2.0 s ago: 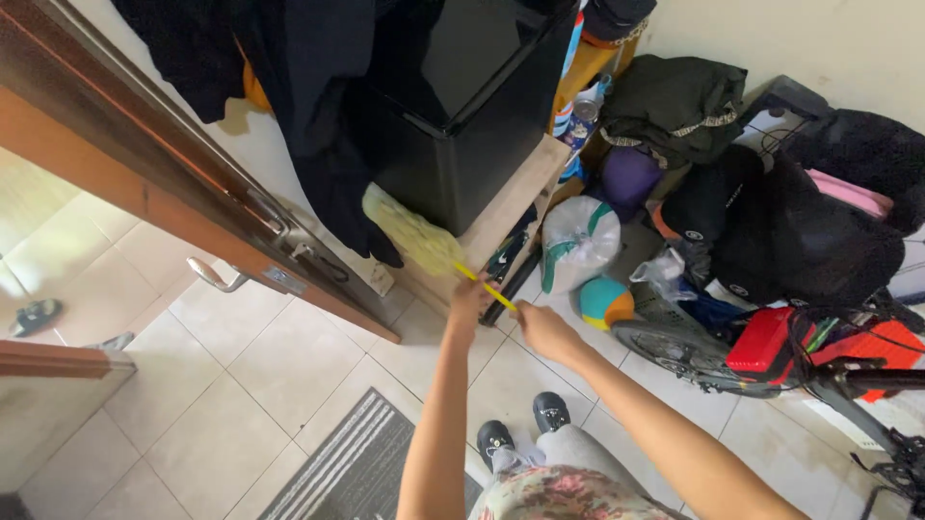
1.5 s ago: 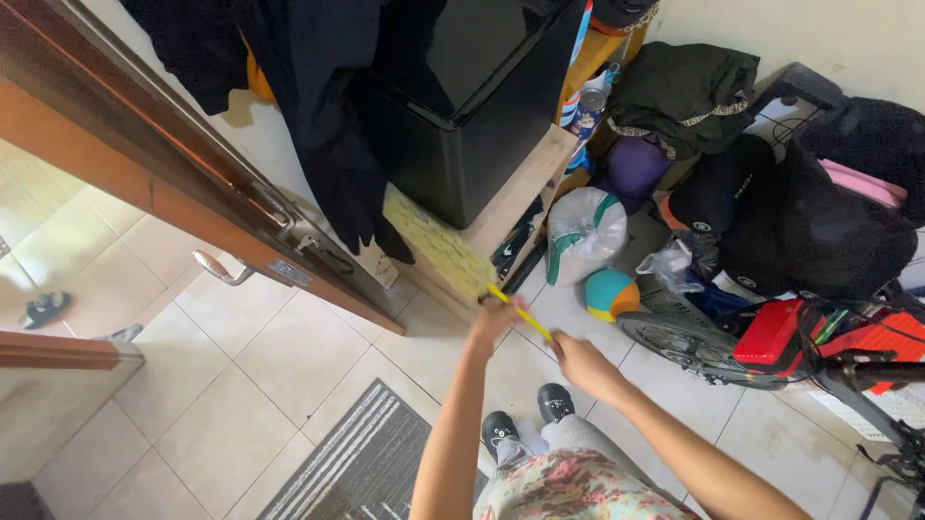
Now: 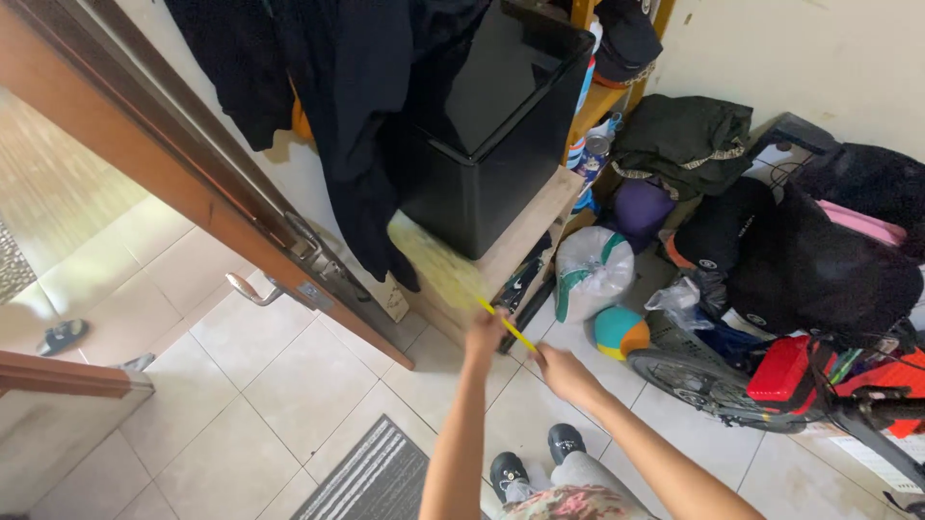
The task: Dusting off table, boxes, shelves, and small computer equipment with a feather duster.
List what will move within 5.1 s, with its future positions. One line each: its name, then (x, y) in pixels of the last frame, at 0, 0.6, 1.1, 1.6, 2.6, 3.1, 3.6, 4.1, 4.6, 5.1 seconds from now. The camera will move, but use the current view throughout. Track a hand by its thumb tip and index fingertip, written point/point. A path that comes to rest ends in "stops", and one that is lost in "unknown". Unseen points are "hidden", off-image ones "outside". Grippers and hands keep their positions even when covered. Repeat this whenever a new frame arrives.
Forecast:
yellow feather duster: (454, 279) (473, 287) (469, 295) (479, 288) (519, 246) (569, 204) (545, 196) (517, 219) (528, 181) (543, 142)
left hand: (503, 314)/(509, 320) (529, 330)/(535, 336) (521, 337)/(529, 338) (517, 334)/(527, 336) (396, 239)/(403, 235) (406, 142)/(409, 135) (481, 130)/(475, 108) (478, 136)/(480, 106) stops
right hand: (537, 357)/(535, 357) (566, 377)/(564, 370) (550, 382)/(542, 385) (578, 361)/(570, 360) (668, 323)/(662, 310) (723, 331)/(707, 327) (508, 333)/(500, 352) (452, 332)/(439, 332) (460, 308)/(443, 316) (488, 297)/(477, 315)

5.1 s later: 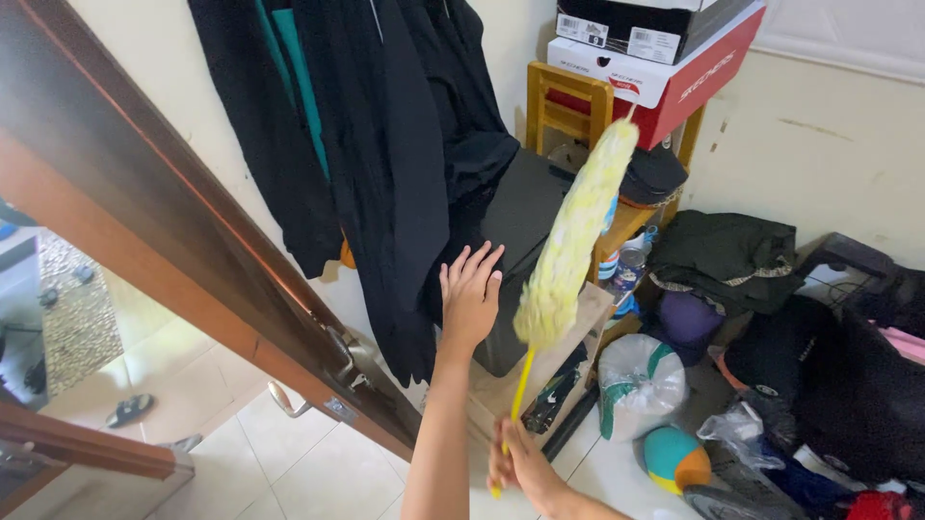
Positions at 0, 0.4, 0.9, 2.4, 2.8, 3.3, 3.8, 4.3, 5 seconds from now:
yellow feather duster: (562, 272) (590, 270) (514, 267) (462, 254) (540, 224) (573, 241) (545, 257) (522, 275) (556, 269)
left hand: (497, 273)/(501, 249) (486, 280)/(491, 257) (449, 277)/(449, 246) (450, 286)/(450, 245) (448, 283)/(444, 242) (450, 275)/(445, 244) (489, 282)/(475, 251) stops
right hand: (507, 425)/(495, 444) (585, 445)/(583, 433) (521, 422)/(545, 365) (491, 383)/(503, 329) (569, 345)/(572, 302) (635, 376)/(632, 325) (635, 403)/(628, 353) (620, 420)/(617, 375) (646, 414)/(642, 373)

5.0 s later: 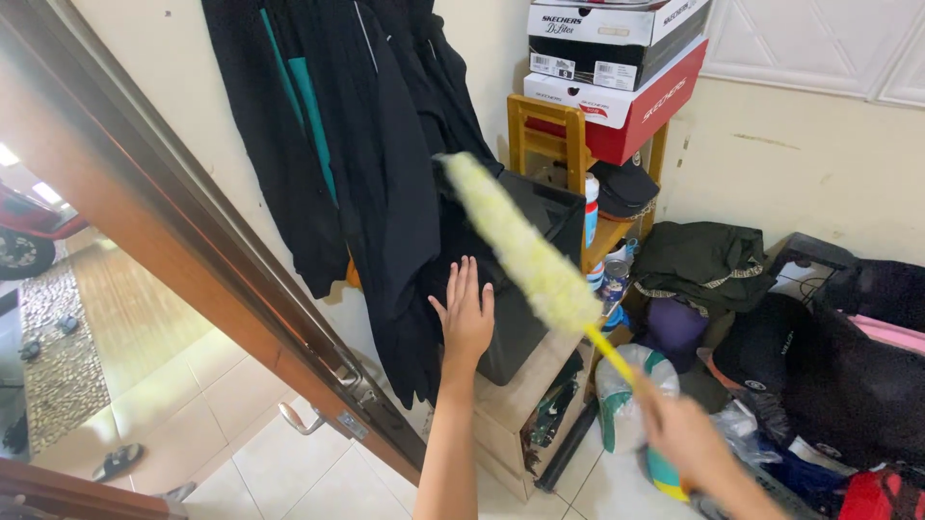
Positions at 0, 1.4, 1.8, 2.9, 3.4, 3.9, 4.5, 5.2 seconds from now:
yellow feather duster: (546, 274) (594, 240) (550, 266) (509, 281) (527, 298) (465, 285) (489, 298) (541, 254)
left hand: (488, 286)/(471, 258) (485, 286)/(470, 259) (486, 286)/(471, 259) (458, 277)/(449, 252) (425, 264)/(412, 243) (429, 271)/(404, 242) (404, 252)/(416, 250) (427, 259)/(404, 242)
right hand: (641, 401)/(633, 364) (645, 356)/(644, 328) (642, 380)/(634, 350) (566, 434)/(570, 391) (620, 435)/(624, 408) (564, 363)/(564, 346) (607, 392)/(609, 371) (661, 314)/(655, 293)

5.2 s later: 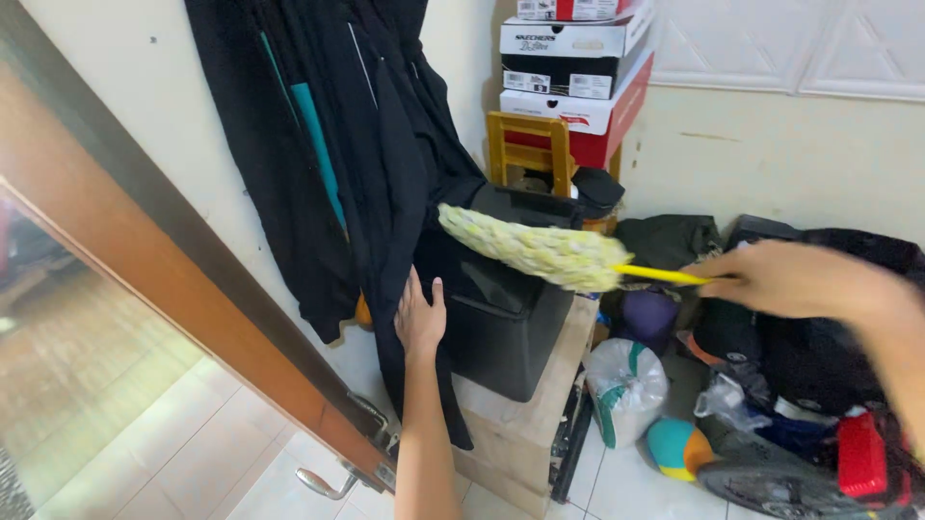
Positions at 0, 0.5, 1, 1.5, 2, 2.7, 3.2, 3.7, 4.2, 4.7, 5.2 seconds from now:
yellow feather duster: (567, 257) (556, 222) (614, 198) (606, 223) (638, 229) (581, 278) (559, 241) (491, 237) (476, 243) (468, 266) (473, 279)
dark navy trousers: (387, 202) (407, 205) (407, 205) (407, 205) (407, 205) (407, 205) (394, 198) (390, 197) (391, 187) stops
left hand: (439, 280)/(407, 265) (529, 268)/(501, 248) (527, 269)/(503, 249) (521, 269)/(500, 249) (515, 269)/(490, 249) (510, 271)/(484, 248) (447, 288)/(430, 263) (437, 287)/(434, 263) (434, 284)/(436, 264) (434, 285)/(432, 263) (443, 293)/(433, 264)
right hand: (704, 298)/(688, 279) (669, 269)/(652, 251) (713, 253)/(703, 240) (713, 278)/(703, 267) (745, 308)/(735, 292) (691, 372)/(683, 357) (606, 342)/(593, 296) (525, 317)/(523, 268) (506, 332)/(507, 290) (505, 354)/(502, 309) (522, 374)/(519, 324)

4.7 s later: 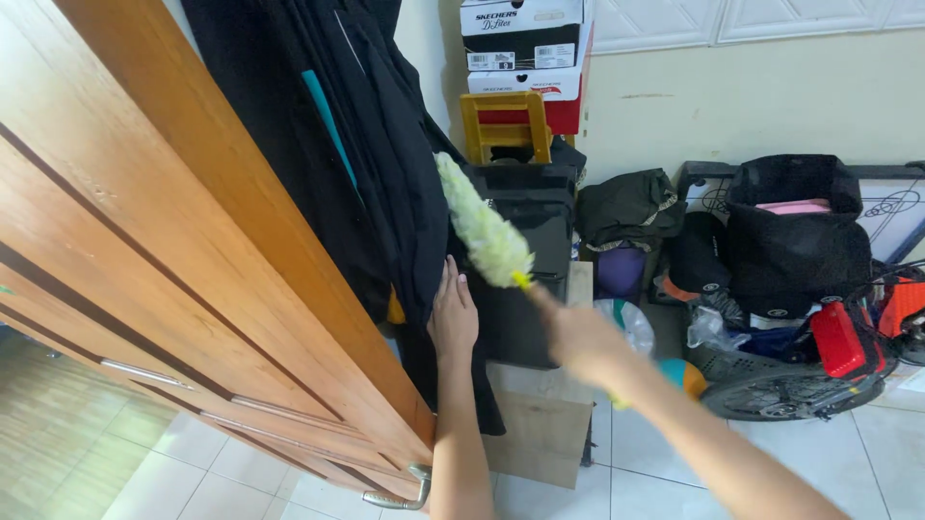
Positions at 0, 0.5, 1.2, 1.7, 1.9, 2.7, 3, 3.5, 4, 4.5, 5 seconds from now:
yellow feather duster: (496, 246) (508, 256) (530, 256) (566, 240) (571, 230) (592, 184) (557, 272) (583, 238) (574, 342) (576, 378) (584, 368)
dark navy trousers: (403, 181) (404, 183) (400, 194) (393, 191) (381, 191) stops
left hand: (460, 274)/(449, 254) (470, 280)/(450, 255) (472, 277)/(444, 256) (475, 281)/(444, 264) (526, 275)/(496, 251) (557, 276)/(536, 245) (551, 270)/(533, 247) (552, 274)/(534, 250) (550, 277)/(533, 252) (542, 277)/(524, 252) (553, 273)/(529, 247)
right hand: (555, 320)/(538, 279) (581, 333)/(562, 288) (610, 332)/(587, 288) (655, 319)/(627, 276) (671, 296)/(643, 259) (659, 253)/(644, 222) (671, 354)/(656, 318) (618, 344)/(606, 343) (584, 427)/(589, 439) (614, 474)/(607, 461) (623, 464)/(621, 462)

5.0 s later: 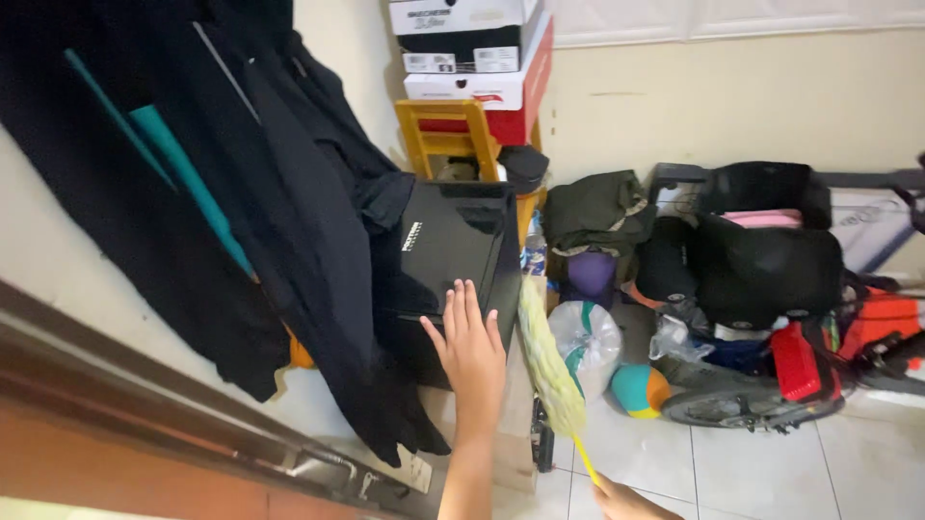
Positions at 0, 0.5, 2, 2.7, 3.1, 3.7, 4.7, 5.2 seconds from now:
yellow feather duster: (555, 383) (674, 194) (521, 216) (502, 182) (518, 183) (525, 181) (482, 68) (475, 73)
left hand: (492, 311)/(466, 281) (493, 259)/(481, 258) (504, 200)/(480, 183) (499, 195)/(475, 181) stops
right hand: (588, 486)/(588, 484) (730, 308)/(728, 301) (582, 231)/(575, 228) (590, 208)/(584, 206) (595, 197)/(591, 197) (605, 195)/(601, 195) (575, 86)/(567, 82) (563, 97)/(557, 94)

